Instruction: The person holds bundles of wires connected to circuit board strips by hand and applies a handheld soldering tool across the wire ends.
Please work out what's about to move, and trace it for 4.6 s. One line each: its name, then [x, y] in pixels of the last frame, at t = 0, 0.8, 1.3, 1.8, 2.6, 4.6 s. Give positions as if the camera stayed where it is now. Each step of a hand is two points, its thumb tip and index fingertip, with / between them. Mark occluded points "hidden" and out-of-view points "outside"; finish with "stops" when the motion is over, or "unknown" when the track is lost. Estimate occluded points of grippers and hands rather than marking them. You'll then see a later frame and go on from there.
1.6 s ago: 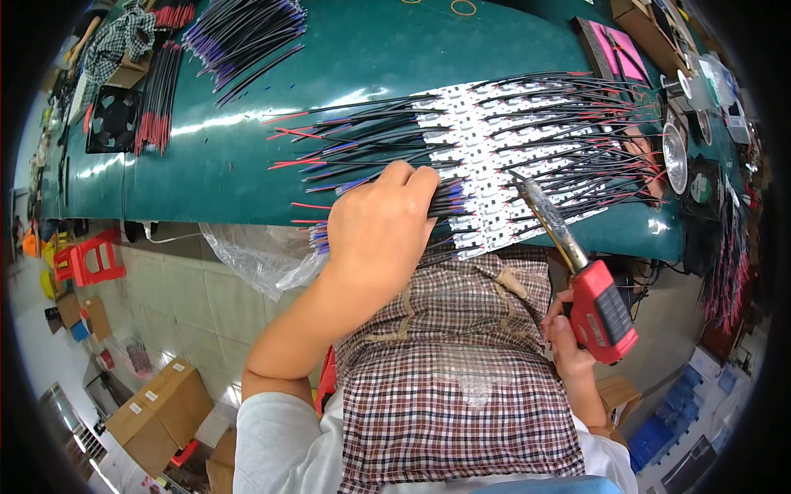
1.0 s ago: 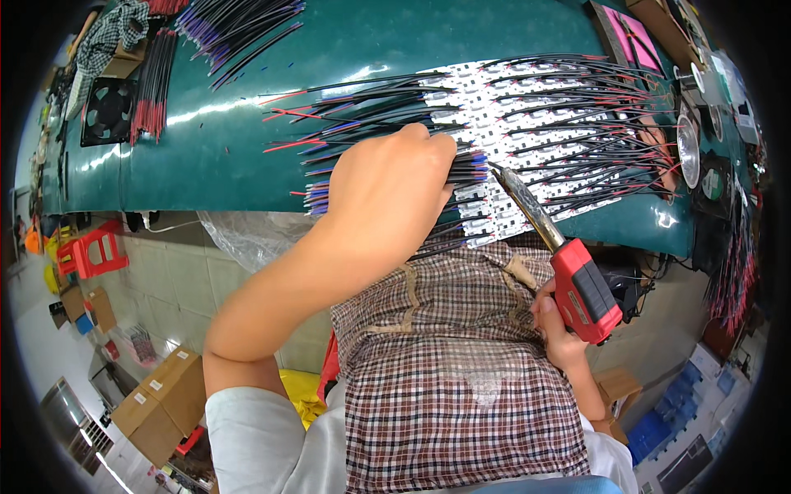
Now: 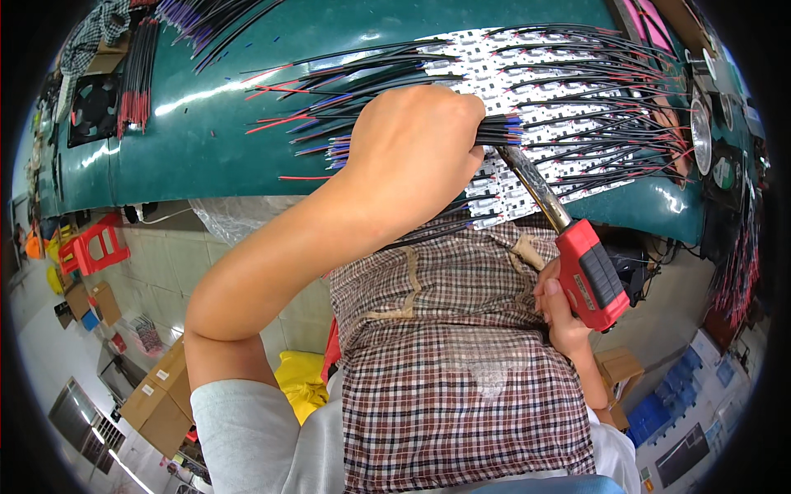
red soldering gun: [587, 268] [593, 270] [588, 263] [600, 273] [596, 280] [596, 292]
bundle of black wires with blue tips: [424, 140] [428, 141] [431, 142] [427, 151] [419, 167] hidden
right hand: [546, 280]/[541, 287] [550, 277]/[547, 280] [547, 273]/[543, 280] [556, 281]/[551, 282] [554, 291]/[550, 292] [552, 297]/[548, 297]

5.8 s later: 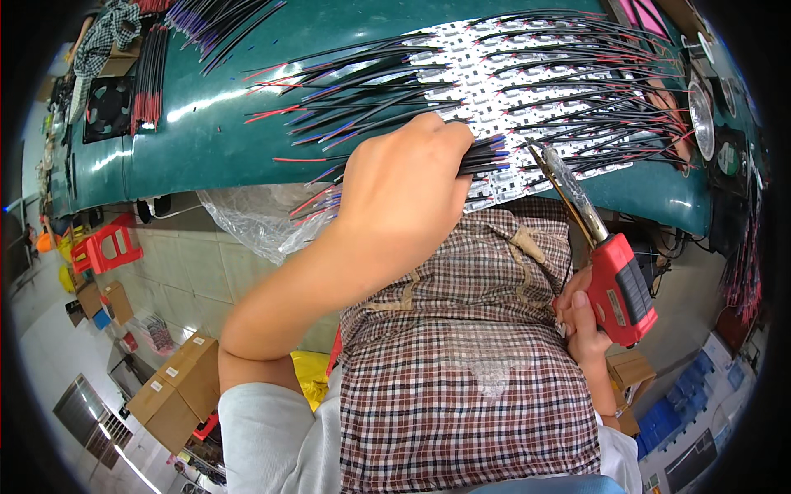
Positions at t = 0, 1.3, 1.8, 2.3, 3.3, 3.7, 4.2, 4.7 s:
red soldering gun: [618, 283] [592, 275] [590, 275] [597, 281] [606, 288] [617, 288] [615, 303] [598, 293]
bundle of black wires with blue tips: [414, 173] [427, 165] [429, 165] [430, 163] [433, 160] [423, 151] [426, 190] [436, 189]
left hand: [459, 171]/[454, 147] [469, 170]/[458, 152] [468, 171]/[460, 149] [470, 168]/[455, 153] [470, 167]/[459, 155] [473, 156]/[462, 131] [474, 181]/[468, 163] [475, 188]/[467, 166]
right hand: [575, 289]/[571, 294] [548, 294]/[547, 286] [546, 292]/[547, 284] [553, 295]/[553, 283] [561, 298]/[559, 294] [570, 297]/[569, 297] [571, 315]/[570, 300] [552, 312]/[553, 301]

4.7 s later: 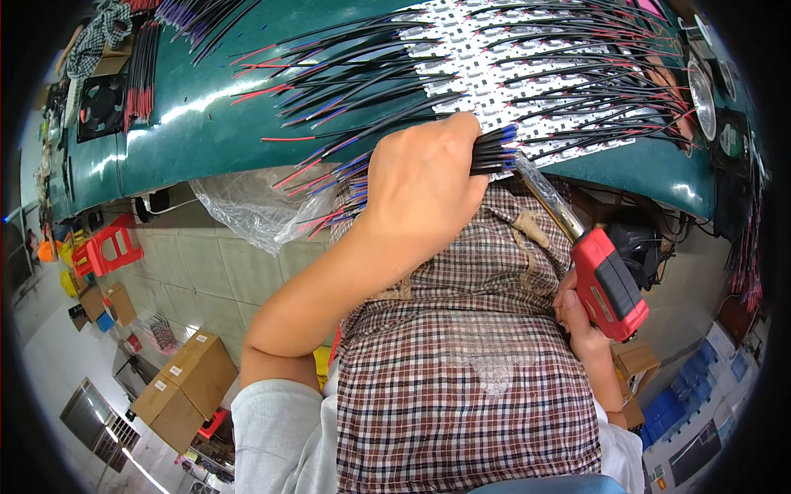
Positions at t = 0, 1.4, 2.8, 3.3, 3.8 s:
red soldering gun: [604, 275] [605, 277] [626, 285] [612, 297] [600, 283]
bundle of black wires with blue tips: [433, 168] [433, 149] [420, 131] [430, 181] [431, 180]
left hand: [474, 166]/[464, 144] [470, 154]/[458, 142] [463, 137]/[457, 116] [475, 181]/[463, 162] [477, 176]/[464, 162]
right hand: [558, 296]/[558, 285] [561, 291]/[561, 287] [581, 295]/[578, 293] [565, 311]/[569, 288] [557, 302]/[557, 290]

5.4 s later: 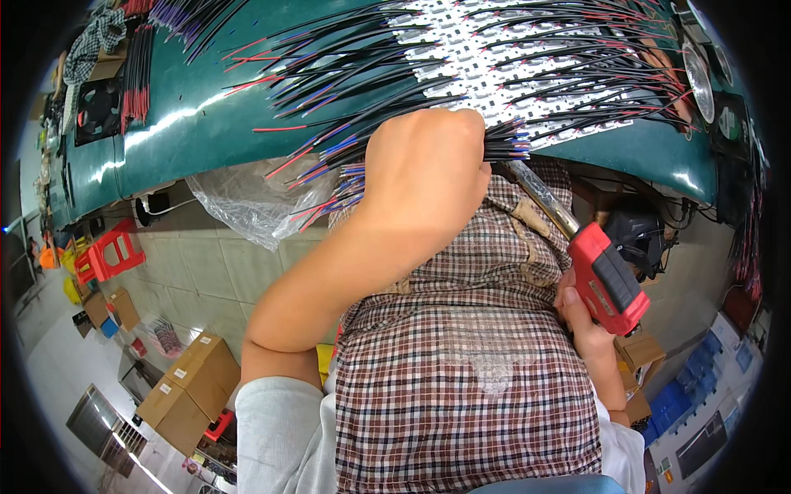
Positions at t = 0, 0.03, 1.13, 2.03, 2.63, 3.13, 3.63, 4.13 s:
red soldering gun: [604, 272] [604, 271] [604, 279] [672, 256] [699, 233] [710, 243] [663, 192] [657, 210]
bundle of black wires with blue tips: [435, 162] [435, 162] [438, 162] [167, 97] [471, 152] [468, 148] [404, 164] [483, 291]
left hand: [476, 157]/[459, 150] [476, 158]/[459, 151] [475, 160]/[458, 154] [251, 13]/[317, 5] [526, 161]/[510, 126] [506, 166]/[491, 137] [435, 146]/[419, 135] [513, 291]/[558, 249]
right hand: [561, 291]/[559, 275] [561, 291]/[559, 275] [561, 298]/[560, 285] [630, 259]/[624, 261] [659, 230]/[652, 230] [676, 233]/[669, 227] [589, 189]/[620, 142] [568, 192]/[614, 152]

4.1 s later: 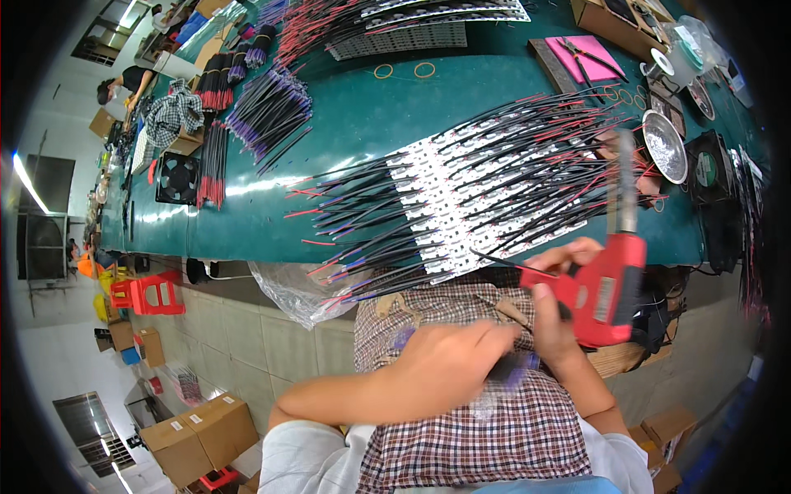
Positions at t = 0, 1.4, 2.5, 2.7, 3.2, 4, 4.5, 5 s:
red soldering gun: [609, 284] [635, 244] stops
bundle of black wires with blue tips: [467, 354] [455, 293] [430, 255] [426, 262] [434, 238] [406, 231] [456, 220] [429, 199]
left hand: [491, 357]/[521, 324] [484, 297]/[462, 230] [468, 254]/[440, 201] [464, 264]/[436, 214] [471, 237]/[447, 183] [442, 217]/[409, 178] [477, 220]/[474, 179] [459, 189]/[433, 146]
right hand: [536, 284]/[567, 249] [578, 250]/[606, 213] [574, 252]/[603, 218] stops

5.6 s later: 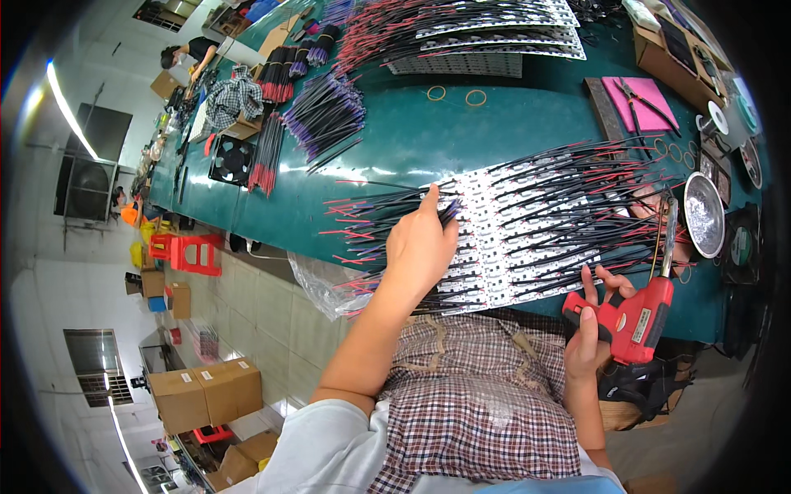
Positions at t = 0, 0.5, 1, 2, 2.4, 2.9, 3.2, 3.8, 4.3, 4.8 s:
red soldering gun: [644, 316] [642, 320] [637, 329] [585, 280] [575, 272] [573, 264] [574, 265] [583, 277] [579, 276] [592, 276]
bundle of black wires with blue tips: [420, 231] [428, 266] [425, 242] [432, 191] [435, 193] [439, 192] [441, 192] stops
left hand: [450, 222]/[428, 195] [451, 245]/[447, 196] [449, 230]/[437, 188] [465, 185]/[451, 181] [465, 190]/[452, 182] [468, 191]/[454, 185] [470, 192]/[455, 185] [470, 188]/[458, 184] stops
right hand: [587, 309]/[621, 283] [587, 310]/[621, 285] [582, 320]/[614, 294] [541, 301]/[551, 276] [537, 292]/[541, 285] [539, 287]/[543, 279] [539, 288]/[545, 278] [545, 295]/[551, 287] [542, 294]/[549, 287] [552, 295]/[558, 287]

